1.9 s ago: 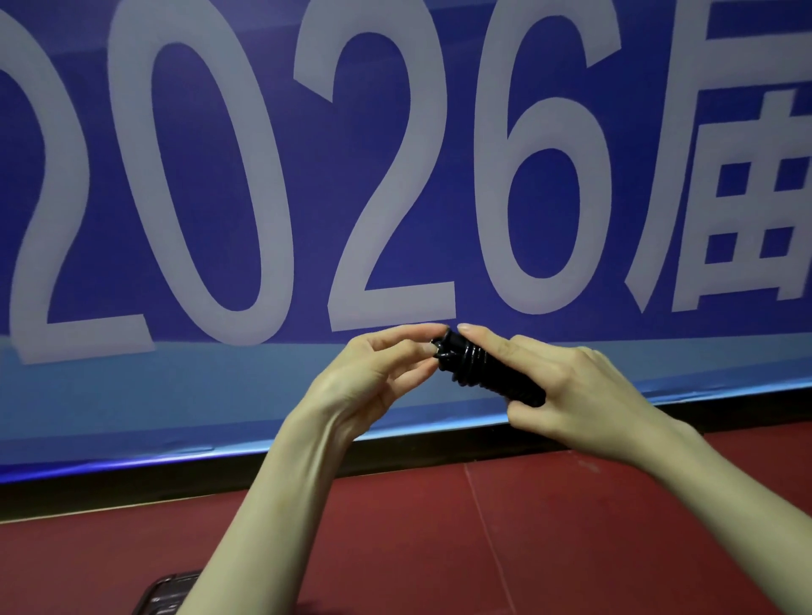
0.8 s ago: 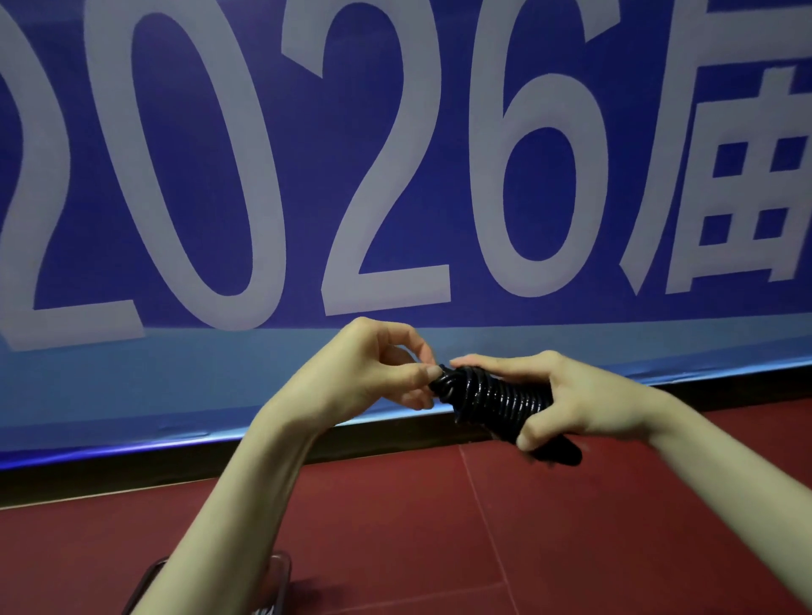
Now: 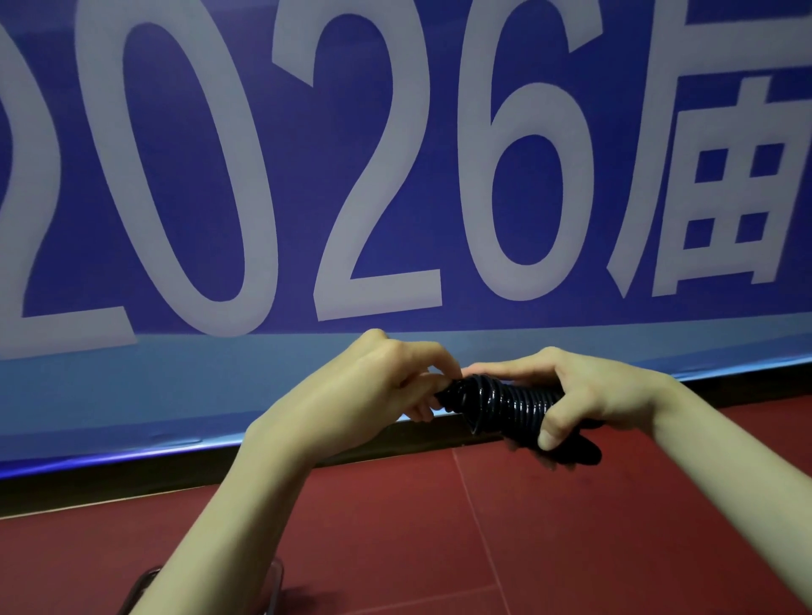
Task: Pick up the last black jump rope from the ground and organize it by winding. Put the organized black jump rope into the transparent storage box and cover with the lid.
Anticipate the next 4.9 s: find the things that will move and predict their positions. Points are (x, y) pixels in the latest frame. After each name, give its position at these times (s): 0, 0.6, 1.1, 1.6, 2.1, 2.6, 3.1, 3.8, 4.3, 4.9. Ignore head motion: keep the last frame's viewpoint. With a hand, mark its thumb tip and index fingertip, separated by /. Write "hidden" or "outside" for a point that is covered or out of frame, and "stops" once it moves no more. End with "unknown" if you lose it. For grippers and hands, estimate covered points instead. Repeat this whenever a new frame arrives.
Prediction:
coiled black jump rope: (515, 412) (483, 383) (413, 402) (274, 493) outside outside outside stops
transparent lid with dark handle: (142, 588) (142, 588) (142, 588) (142, 588) (142, 588) (142, 588) (142, 588) (142, 588) (99, 572) (40, 596)
transparent storage box with latches: (270, 593) (270, 593) (270, 593) (270, 593) (270, 593) (270, 593) outside (285, 604) outside outside
left hand: (438, 372)/(457, 383) (398, 348)/(403, 359) (346, 389)/(350, 396) (220, 479)/(214, 480) outside outside outside (232, 614)/(248, 597) outside outside
right hand: (546, 446)/(455, 376) (498, 422)/(472, 394) (429, 425)/(410, 392) (273, 524)/(281, 494) outside/(230, 612) outside outside (338, 584)/(347, 593) (217, 584)/(204, 578) outside

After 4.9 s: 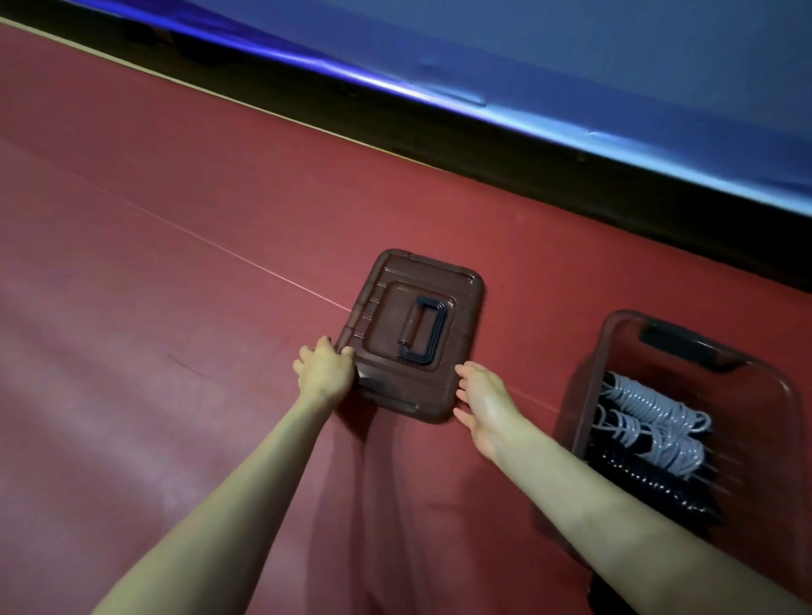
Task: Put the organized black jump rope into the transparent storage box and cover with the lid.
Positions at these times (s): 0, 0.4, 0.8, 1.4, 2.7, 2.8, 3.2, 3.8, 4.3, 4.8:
transparent lid with dark handle: (411, 332) (463, 363) hidden hidden hidden hidden hidden hidden hidden hidden
left hand: (341, 349)/(329, 344) (333, 330)/(332, 341) (464, 356)/(465, 364) (607, 443)/(558, 443) (635, 513)/(602, 449) (633, 531)/(603, 461) (625, 529)/(600, 470) (595, 457)/(599, 461) (643, 364)/(627, 315) (643, 371)/(631, 331)
right hand: (454, 370)/(459, 363) (459, 376)/(458, 360) (669, 367)/(671, 341) (811, 542)/outside outside/(808, 538) outside/(714, 556) outside/(688, 562) outside/(721, 549) (745, 319)/(748, 301) (722, 340)/(711, 335)

